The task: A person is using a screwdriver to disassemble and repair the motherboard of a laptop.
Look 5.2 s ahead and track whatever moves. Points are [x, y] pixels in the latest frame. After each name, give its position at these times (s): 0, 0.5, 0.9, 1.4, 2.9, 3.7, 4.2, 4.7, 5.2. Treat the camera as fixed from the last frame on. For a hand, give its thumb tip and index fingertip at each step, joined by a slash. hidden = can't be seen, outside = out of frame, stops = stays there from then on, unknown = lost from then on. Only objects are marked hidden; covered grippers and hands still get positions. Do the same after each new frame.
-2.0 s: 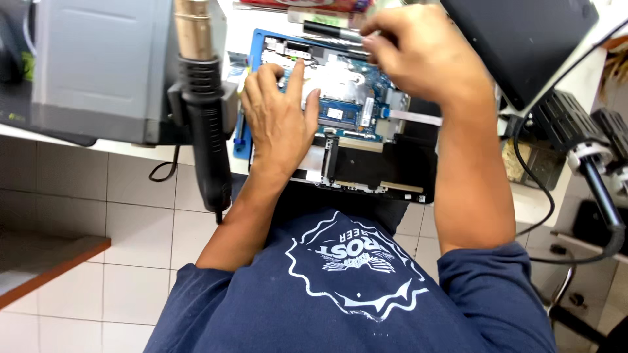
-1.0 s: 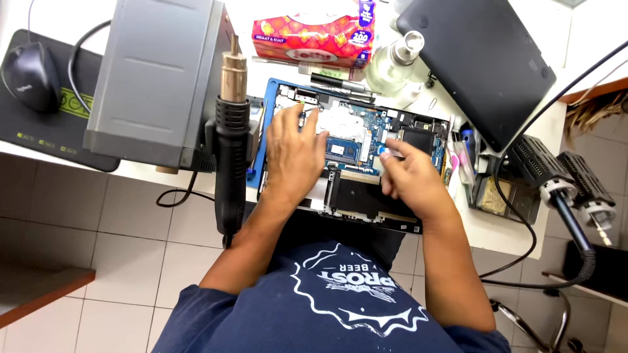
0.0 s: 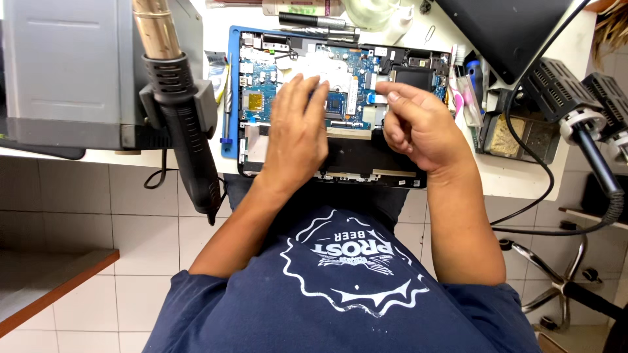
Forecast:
blue and black screwdriver: [476, 78] [476, 78] [476, 78] [476, 78] [476, 78] [476, 78] [489, 75] [464, 53] [430, 24]
left hand: [313, 114]/[329, 84] [300, 116]/[313, 90] [283, 103]/[297, 67] [267, 93]/[265, 58] [372, 116]/[382, 97] [430, 145]/[439, 115] [428, 145]/[433, 114] [393, 118]/[391, 112] [336, 100]/[339, 82]
right hand: [391, 96]/[375, 86] [377, 117]/[377, 111] [382, 123]/[380, 114] [324, 137]/[320, 134] [399, 111]/[397, 103] [468, 84]/[472, 88] [474, 95]/[498, 83] [466, 55]/[476, 36] [430, 24]/outside

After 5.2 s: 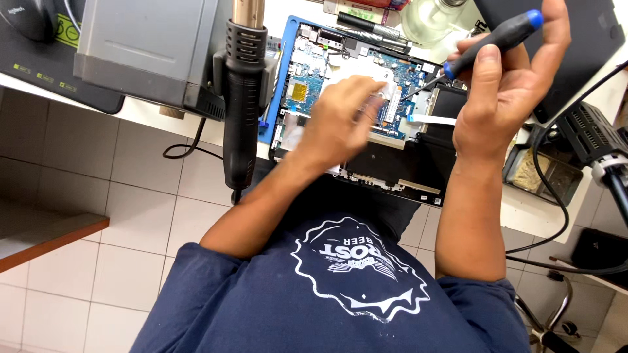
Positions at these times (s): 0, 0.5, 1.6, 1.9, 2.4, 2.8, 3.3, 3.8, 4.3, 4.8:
blue and black screwdriver: [489, 47] [446, 71] [404, 62] [381, 77] [356, 98] [345, 108] [356, 100] [353, 97] [342, 100] [348, 96]
left hand: [382, 102]/[388, 87] [324, 85]/[323, 66] [324, 89]/[333, 69] [322, 91]/[335, 71] [300, 85]/[326, 66] [285, 85]/[314, 61] [294, 84]/[317, 64] [315, 101]/[333, 86] [311, 92]/[323, 81] [312, 93]/[330, 83]
right hand: [490, 47]/[549, 3] [443, 75]/[480, 32] [386, 73]/[433, 23] [360, 95]/[393, 50] [338, 108]/[360, 81] [336, 117]/[338, 97] [344, 111]/[348, 81] [338, 116]/[337, 74] [344, 110]/[317, 82] [344, 102]/[329, 69]

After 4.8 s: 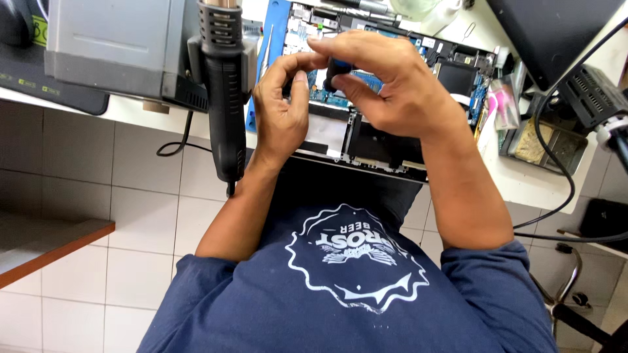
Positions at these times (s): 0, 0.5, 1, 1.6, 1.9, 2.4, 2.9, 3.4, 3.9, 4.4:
blue and black screwdriver: [337, 72] [332, 74] [331, 67] [330, 69] [334, 67] [345, 71] [343, 74] [349, 51] [352, 52] [383, 33]
left hand: [300, 73]/[318, 61] [321, 92]/[326, 79] [329, 82]/[329, 89] [332, 84]/[333, 85] [335, 83]/[337, 82] [339, 87]/[335, 96] [342, 89]/[327, 93] [339, 92]/[335, 74] [304, 76]/[314, 66] [328, 87]/[324, 73]
right hand: [334, 78]/[314, 43] [325, 74]/[308, 54] [321, 70]/[310, 42] [319, 77]/[306, 51] [319, 75]/[313, 49] [319, 85]/[321, 35] [316, 90]/[322, 38] [329, 70]/[339, 25] [331, 70]/[345, 29] [367, 41]/outside

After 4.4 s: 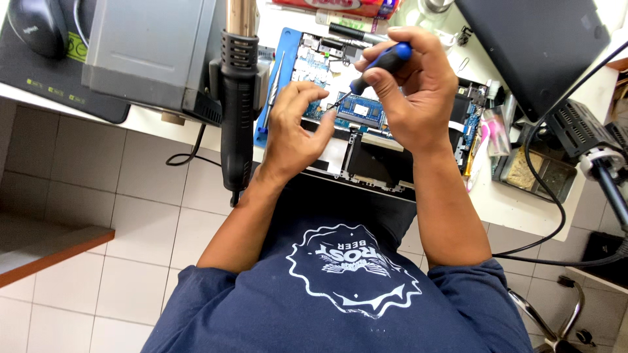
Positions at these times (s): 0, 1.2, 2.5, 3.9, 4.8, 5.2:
blue and black screwdriver: [381, 67] [459, 68] [310, 102] [455, 112] [431, 122] [422, 130]
left hand: [331, 110]/[328, 97] [320, 89]/[325, 65] [345, 96]/[349, 90] [391, 131]/[416, 122] [380, 132]/[418, 114] [400, 143]/[420, 123]
right hand: [366, 73]/[389, 39] [455, 57]/[485, 35] [426, 108]/[422, 85] [429, 121]/[482, 82] [416, 132]/[438, 100] [422, 134]/[421, 108]

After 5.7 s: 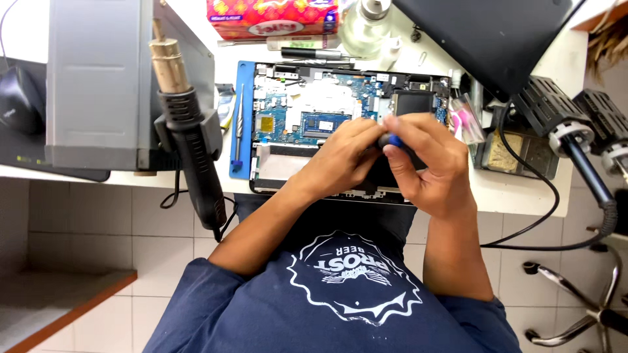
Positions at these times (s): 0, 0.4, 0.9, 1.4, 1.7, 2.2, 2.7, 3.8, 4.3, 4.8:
blue and black screwdriver: [390, 141] [398, 136] [384, 143] [384, 148] [384, 152] [385, 157] [391, 153] [396, 136] [407, 119] [445, 116]
left hand: [379, 151]/[386, 141] [385, 148]/[383, 140] [371, 145]/[383, 137] [369, 145]/[367, 148] [372, 151]/[376, 144] [371, 154]/[368, 153] [376, 155]/[369, 154] [380, 145]/[372, 144] [366, 158]/[362, 130] [372, 144]/[370, 142]
right hand: [387, 146]/[385, 121] [378, 152]/[387, 126] [372, 151]/[382, 121] [370, 145]/[371, 127] [377, 148]/[370, 132] [366, 156]/[362, 145] [373, 158]/[370, 142] [371, 140]/[403, 102] [383, 126]/[416, 85] [427, 117]/[483, 75]

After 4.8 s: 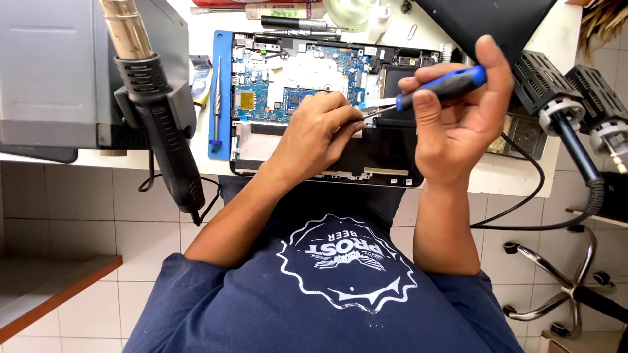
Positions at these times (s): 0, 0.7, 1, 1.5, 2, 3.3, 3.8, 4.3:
blue and black screwdriver: [440, 89] [412, 69] [410, 63] outside outside outside outside outside
left hand: [362, 122]/[360, 121] [348, 104]/[356, 77] [322, 116]/[322, 99] [267, 63]/[240, 39] [264, 79]/[252, 61] [291, 93]/[270, 76] stops
right hand: [421, 90]/[483, 43] [396, 72]/[449, 24] [390, 66]/[438, 23] outside [242, 8]/outside [229, 11]/outside [225, 1]/outside outside

